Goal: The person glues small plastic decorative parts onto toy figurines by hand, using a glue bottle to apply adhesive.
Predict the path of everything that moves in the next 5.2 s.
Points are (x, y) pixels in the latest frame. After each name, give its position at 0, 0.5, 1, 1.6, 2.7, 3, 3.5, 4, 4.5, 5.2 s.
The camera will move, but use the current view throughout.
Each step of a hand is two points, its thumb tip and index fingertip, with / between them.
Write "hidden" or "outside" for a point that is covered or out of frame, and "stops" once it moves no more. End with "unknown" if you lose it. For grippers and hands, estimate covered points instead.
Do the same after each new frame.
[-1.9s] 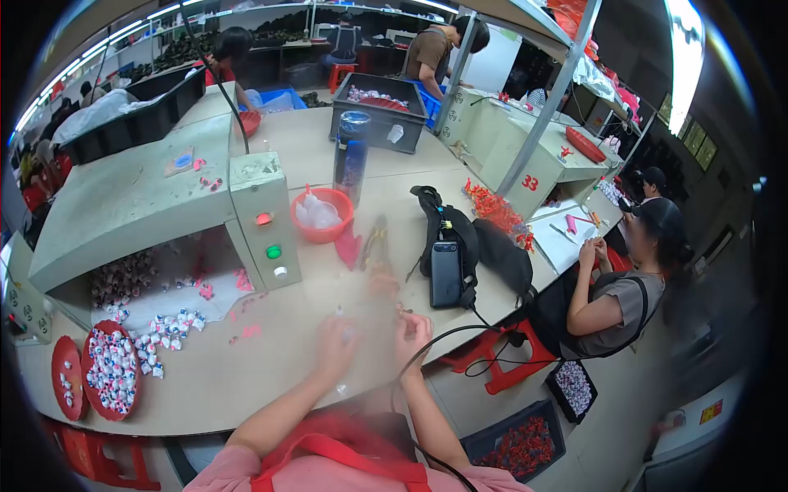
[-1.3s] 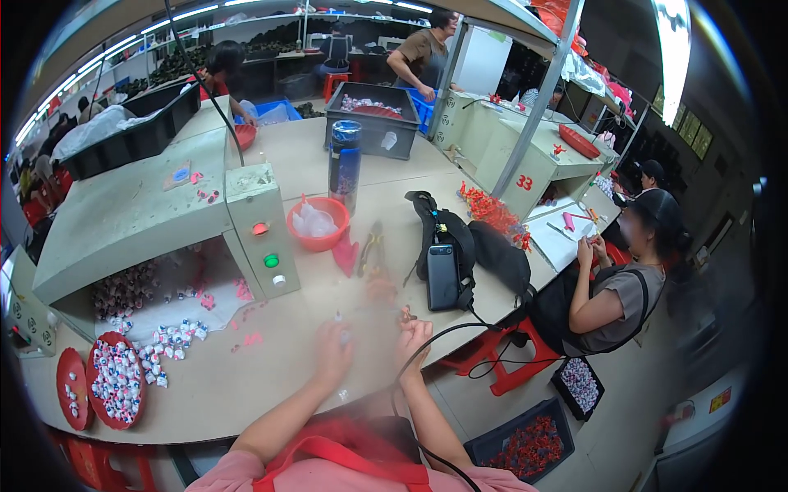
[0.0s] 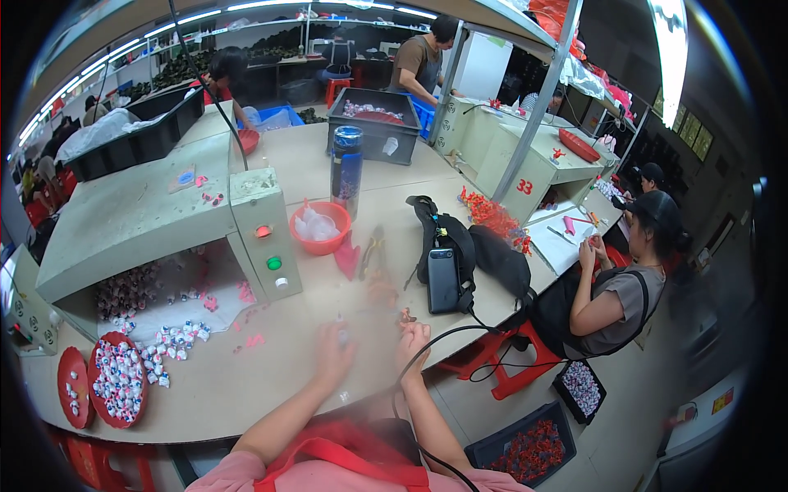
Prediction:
left hand: (355, 344)/(344, 327) (341, 373)/(321, 350) (385, 400)/(382, 383) (388, 408)/(392, 400) (383, 416)/(386, 415) (381, 403)/(380, 402) (368, 411)/(368, 408) (369, 406)/(365, 406) (383, 409)/(380, 408) (381, 416)/(380, 413)
right hand: (412, 330)/(406, 330) (420, 330)/(404, 333) (408, 389)/(403, 397) (407, 396)/(410, 422) (400, 413)/(384, 419) (395, 403)/(384, 412) (377, 409)/(377, 418) (374, 403)/(379, 417) (394, 415)/(386, 408) (386, 412)/(394, 426)

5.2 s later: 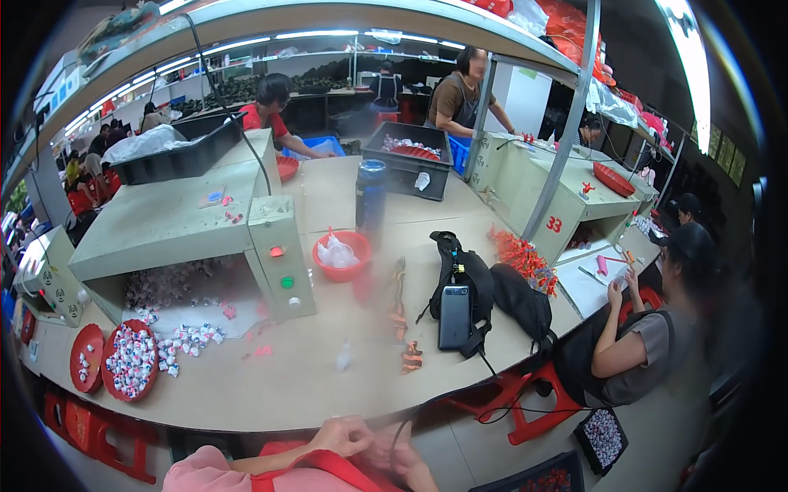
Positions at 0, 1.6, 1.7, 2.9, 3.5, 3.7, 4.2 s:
left hand: (370, 440)/(371, 436) (362, 436)/(358, 435) (362, 436)/(358, 435) (358, 434)/(361, 428) stops
right hand: (376, 436)/(383, 451) (369, 436)/(378, 448) (369, 436)/(378, 448) (371, 438)/(376, 451) (364, 442)/(369, 453) (362, 441)/(362, 451) (360, 440)/(363, 451)

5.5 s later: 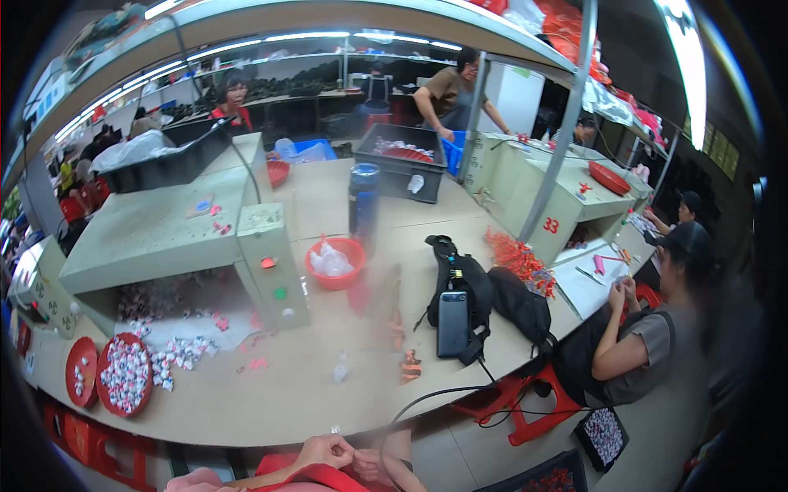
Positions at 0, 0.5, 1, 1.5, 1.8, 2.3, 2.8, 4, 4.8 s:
left hand: (351, 453)/(348, 450) (354, 454)/(351, 451) (355, 451)/(354, 447) (354, 452)/(357, 449) (352, 452)/(356, 451) (350, 451)/(355, 452) (350, 451)/(355, 450) (351, 472)/(355, 471) (353, 475)/(353, 476)
right hand: (357, 450)/(367, 464) (358, 450)/(366, 462) (361, 448)/(367, 461) (361, 448)/(364, 460) (359, 451)/(361, 463) (355, 454)/(359, 466) (355, 453)/(355, 465) (356, 474)/(355, 482) (355, 478)/(355, 485)

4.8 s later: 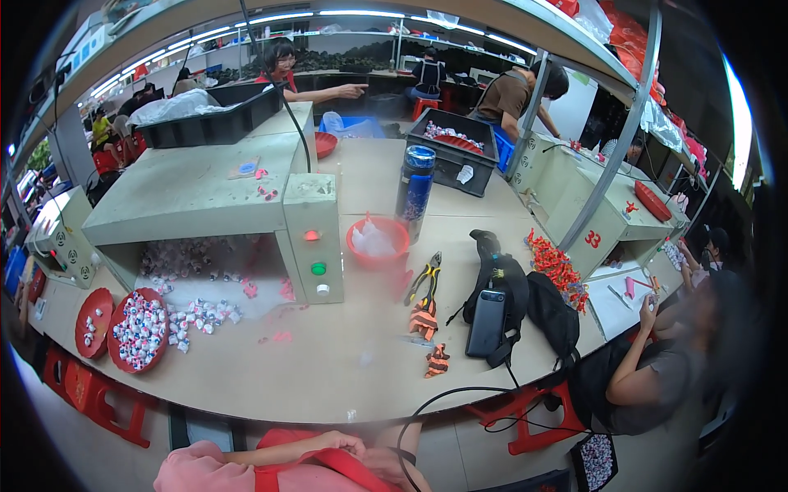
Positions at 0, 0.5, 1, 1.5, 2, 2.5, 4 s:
left hand: (358, 461)/(358, 462) (356, 458)/(356, 458) (360, 452)/(367, 447) (357, 454)/(363, 449) (356, 456)/(358, 452) (356, 459)/(359, 456) (346, 464)/(347, 458)

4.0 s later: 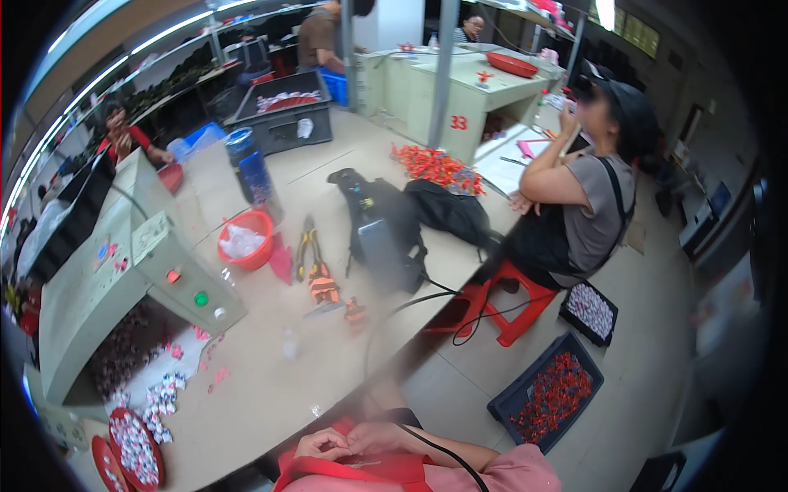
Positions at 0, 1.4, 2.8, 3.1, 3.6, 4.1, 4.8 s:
clear plastic cup: hidden hidden (242, 242) (250, 238) (290, 193) (284, 207) (293, 212)
left hand: (349, 453)/(346, 447) (354, 443)/(352, 439) (317, 368)/(271, 333) (324, 366)/(284, 334) (322, 365)/(298, 340) (320, 365)/(300, 342) (318, 365)/(302, 345)
right hand: (349, 449)/(353, 455) (354, 437)/(364, 442) (280, 219)/(284, 217) (250, 247)/(259, 218) (286, 205)/(302, 177) (288, 210)/(288, 194) (256, 230)/(266, 217)

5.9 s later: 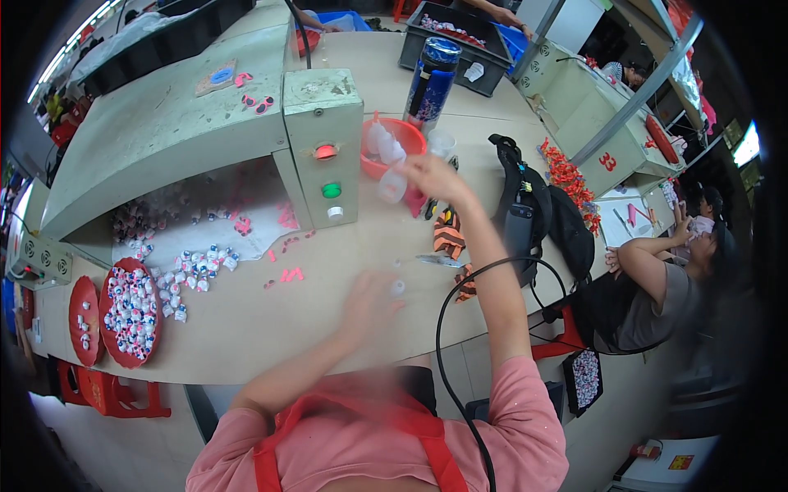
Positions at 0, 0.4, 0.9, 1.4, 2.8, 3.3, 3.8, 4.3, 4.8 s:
small translucent glue bottle: (398, 288) (396, 292) (383, 281) (388, 285) (399, 293) stops
larger white glue bottle with red label: (393, 184) (387, 208) (434, 270) (439, 295) (441, 285) (443, 281) (440, 271) (427, 273) (424, 273)
left hand: (399, 305)/(393, 279) (402, 299)/(393, 284) (393, 287)/(385, 268) (394, 287)/(390, 267) (403, 296)/(407, 276) (408, 297)/(408, 279) (418, 301)/(410, 285) (412, 298)/(406, 283) (409, 300)/(406, 282)
right hand: (396, 167)/(399, 174) (376, 218)/(388, 200) (423, 284)/(430, 262) (426, 306)/(440, 285) (428, 291)/(438, 276) (428, 287)/(440, 271) (416, 276)/(424, 252) (432, 267)/(423, 256) (427, 251)/(415, 257)

